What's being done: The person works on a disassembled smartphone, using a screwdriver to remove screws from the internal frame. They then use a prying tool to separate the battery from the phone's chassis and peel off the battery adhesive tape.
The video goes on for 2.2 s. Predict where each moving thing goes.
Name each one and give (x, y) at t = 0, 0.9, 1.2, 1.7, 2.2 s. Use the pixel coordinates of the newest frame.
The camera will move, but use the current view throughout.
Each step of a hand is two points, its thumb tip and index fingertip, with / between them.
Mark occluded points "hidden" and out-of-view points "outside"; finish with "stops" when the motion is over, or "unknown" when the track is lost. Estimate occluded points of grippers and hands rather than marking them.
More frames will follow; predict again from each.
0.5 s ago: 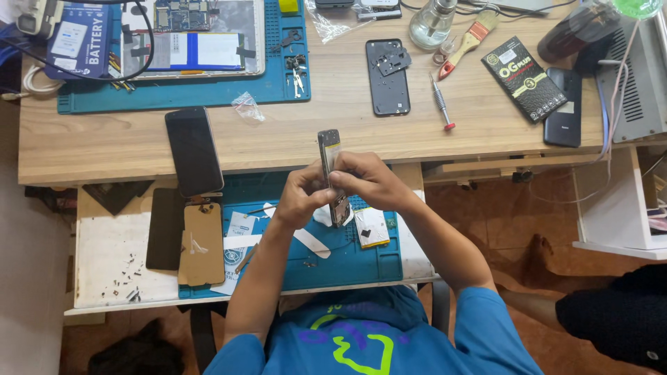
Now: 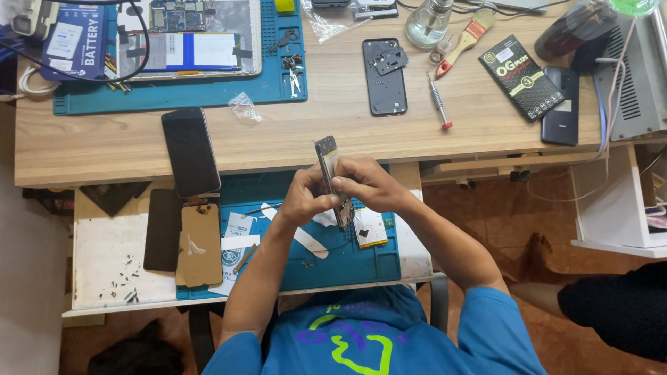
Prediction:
left hand: (344, 200)/(340, 194) (350, 208)/(309, 128) (348, 209)/(331, 137) (349, 218)/(337, 140) (351, 218)/(339, 138)
right hand: (331, 179)/(336, 187) (334, 184)/(342, 192) (332, 189)/(339, 199) (336, 195)/(345, 201) (342, 194)/(350, 202)

